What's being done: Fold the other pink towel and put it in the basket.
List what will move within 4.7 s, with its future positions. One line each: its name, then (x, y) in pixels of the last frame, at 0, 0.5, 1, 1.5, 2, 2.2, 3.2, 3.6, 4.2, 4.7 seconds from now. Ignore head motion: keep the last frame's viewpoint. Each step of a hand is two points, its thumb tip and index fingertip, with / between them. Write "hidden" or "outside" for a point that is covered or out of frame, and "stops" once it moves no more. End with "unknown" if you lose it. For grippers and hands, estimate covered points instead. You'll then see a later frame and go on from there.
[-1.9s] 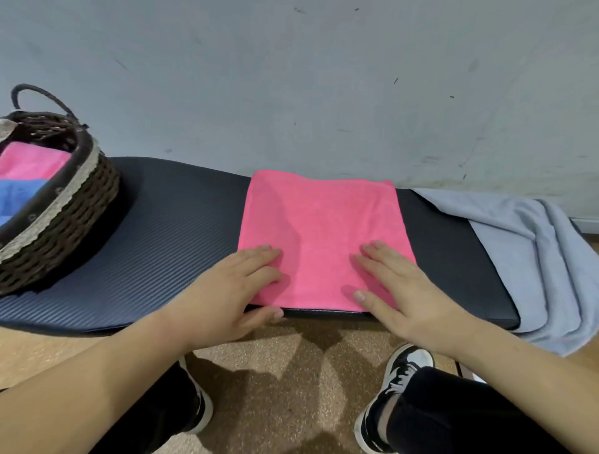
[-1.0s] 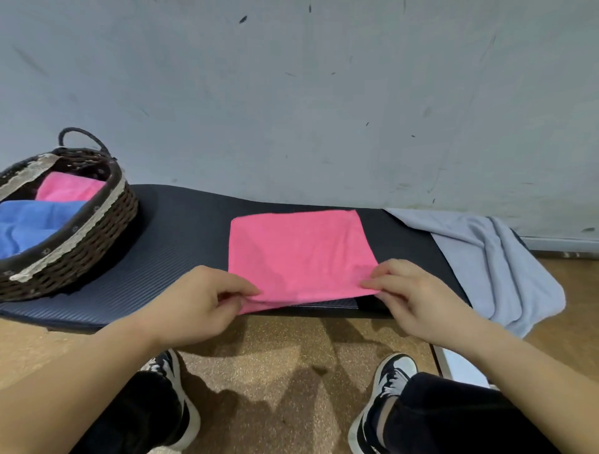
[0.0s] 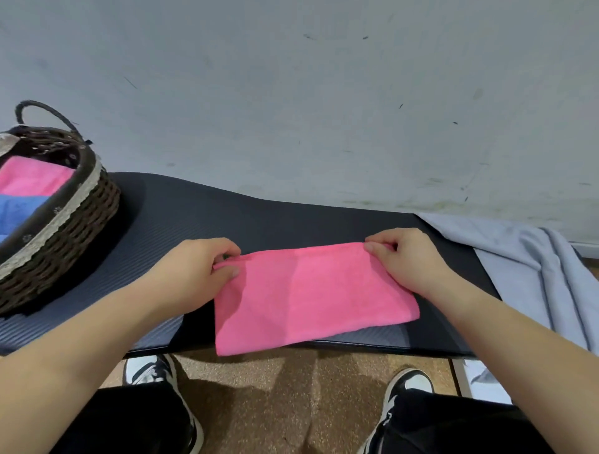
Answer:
pink towel: (314, 296) (312, 294) (300, 290) (318, 292) (349, 297) (343, 292) (332, 288) (332, 277) (342, 285) (339, 288)
left hand: (235, 265)/(241, 256) (247, 274)/(239, 253) (236, 260)/(226, 263) (295, 231)/(295, 222) (349, 275)/(355, 253) (345, 306)/(352, 262) (305, 287)/(310, 249) (314, 308)/(352, 271) (343, 300)/(343, 270) (338, 300)/(324, 265)
right hand: (369, 243)/(365, 242) (360, 242)/(364, 221) (336, 282)/(338, 244) (343, 264)/(342, 244) (356, 263)/(380, 287) (358, 262)/(375, 277) (342, 321)/(342, 258) (333, 314)/(346, 247) (360, 286)/(364, 232) (352, 273)/(361, 268)

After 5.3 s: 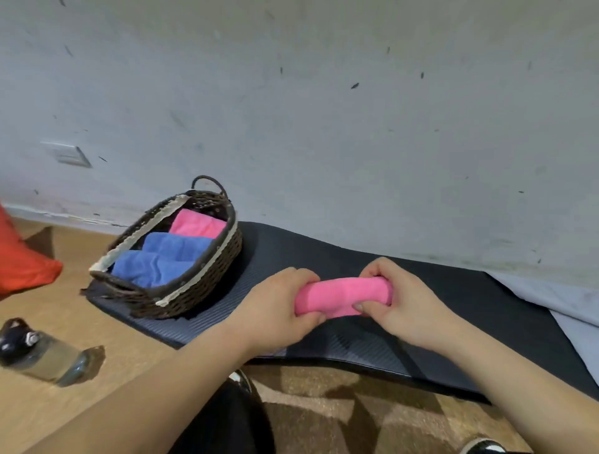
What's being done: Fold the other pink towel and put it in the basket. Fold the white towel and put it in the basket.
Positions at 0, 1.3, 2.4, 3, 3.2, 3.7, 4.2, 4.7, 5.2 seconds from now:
pink towel: (343, 296) (198, 228) (188, 218) stops
white-grey towel: (571, 309) (571, 309) (571, 309) (571, 309) outside outside (435, 344) (320, 339) (461, 374)
left hand: (322, 314)/(323, 283) (195, 238)/(221, 221) (260, 237)/(268, 230) (512, 314)/(524, 312) (535, 339)/(543, 335) (497, 352)/(479, 325) (370, 304)/(359, 311) (246, 261)/(261, 260) (332, 265)/(300, 267)
right hand: (362, 305)/(364, 287) (212, 227)/(211, 218) (313, 233)/(313, 237) (571, 310)/(573, 322) outside (517, 311)/(520, 317) (389, 291)/(361, 282) (320, 267)/(359, 260) (521, 274)/(543, 272)

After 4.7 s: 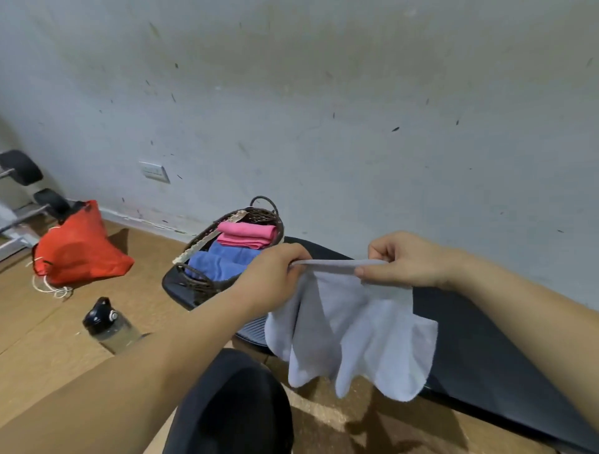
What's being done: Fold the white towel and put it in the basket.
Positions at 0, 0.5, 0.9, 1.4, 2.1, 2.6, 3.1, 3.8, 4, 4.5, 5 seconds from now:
white-grey towel: (351, 323) (458, 356) (434, 351) (404, 335) (385, 330) (385, 330) (405, 338) (433, 345) (446, 345) (428, 343) (438, 349)
left hand: (297, 265)/(308, 266) (364, 273)/(340, 272) (366, 263)/(347, 265) (345, 263)/(349, 260) (350, 306)/(344, 278) (343, 315)/(338, 286) (424, 300)/(417, 296) (484, 321)/(485, 318) (504, 308)/(497, 304) (507, 344)/(497, 322) (517, 328)/(516, 324)
right hand: (355, 274)/(386, 272) (512, 291)/(536, 293) (457, 284)/(490, 293) (448, 281)/(452, 280) (381, 319)/(396, 293) (379, 316)/(395, 293) (517, 348)/(524, 357) (534, 350)/(546, 354) (559, 350)/(577, 345) (542, 366)/(554, 370) (541, 371)/(563, 377)

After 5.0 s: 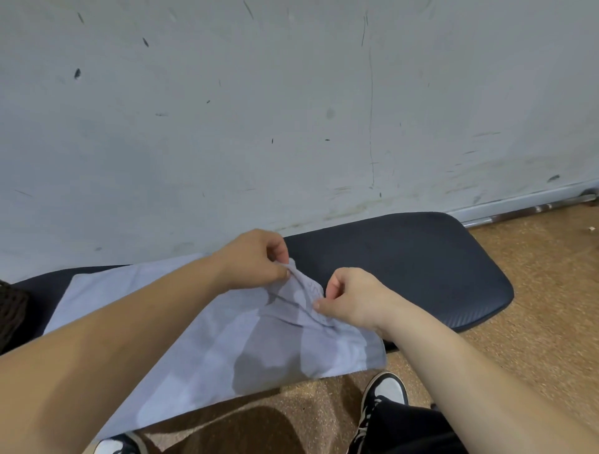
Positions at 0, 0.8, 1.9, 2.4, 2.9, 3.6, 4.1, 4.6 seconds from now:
white-grey towel: (220, 337) (230, 313) (281, 312) (291, 303) (303, 306) (234, 323) (229, 320) (225, 324)
left hand: (286, 269)/(284, 266) (345, 277)/(344, 247) (361, 219)/(365, 200) (397, 244)/(383, 233) (396, 219)/(394, 225) (211, 236)/(217, 235) (147, 283)/(154, 268) (163, 330)/(153, 315)
right hand: (316, 302)/(331, 298) (351, 297)/(354, 268) (414, 276)/(419, 269) (412, 289)/(425, 249) (448, 267)/(444, 276) (222, 291)/(234, 289) (125, 337)/(136, 319) (184, 338)/(201, 303)

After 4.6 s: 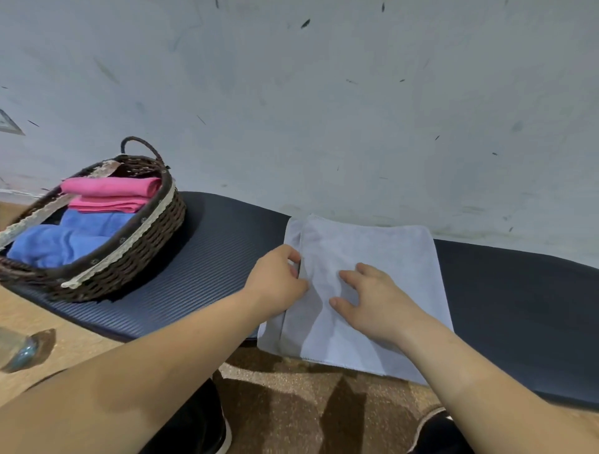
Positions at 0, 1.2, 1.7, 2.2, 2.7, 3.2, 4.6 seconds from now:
white-grey towel: (356, 298) (342, 305) (342, 297) (327, 296) (325, 298) (337, 299) (378, 298)
left hand: (306, 280)/(301, 263) (281, 294)/(272, 289) (275, 311)/(274, 306) (257, 292)/(251, 298) (255, 296)/(243, 303) (268, 250)/(271, 234) (311, 353)/(308, 347)
right hand: (331, 296)/(341, 269) (339, 256)/(345, 251) (327, 220)/(326, 225) (308, 193)/(312, 199) (317, 226)/(317, 214) (374, 289)/(406, 262) (404, 380)/(396, 326)

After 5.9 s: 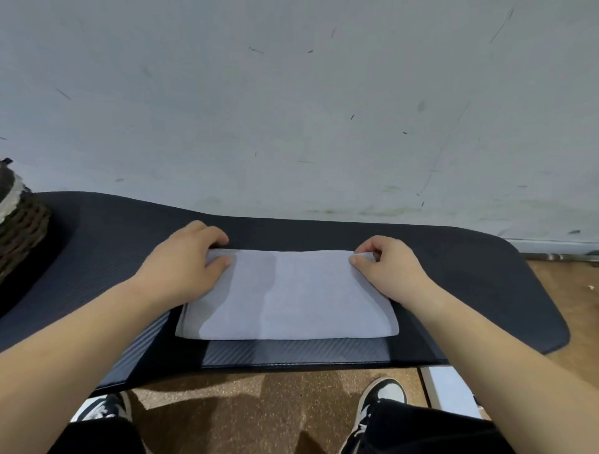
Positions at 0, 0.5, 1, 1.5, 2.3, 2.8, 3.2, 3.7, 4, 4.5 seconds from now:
white-grey towel: (290, 295) (283, 299) (276, 295) (324, 304) (337, 295) (331, 300) (324, 300) (326, 295) (326, 296) (336, 293)
left hand: (229, 258)/(226, 246) (230, 268)/(215, 264) (210, 265)/(206, 256) (314, 256)/(321, 240) (342, 318)/(341, 280) (320, 307)/(316, 276) (297, 291)/(300, 254) (333, 306)/(342, 274) (329, 306)/(334, 269) (348, 311)/(348, 279)
right hand: (355, 257)/(357, 254) (339, 261)/(343, 236) (310, 293)/(313, 254) (342, 263)/(338, 264) (356, 269)/(367, 277) (346, 304)/(342, 262) (335, 325)/(337, 265) (325, 326)/(337, 258) (330, 323)/(341, 259) (363, 273)/(359, 245)

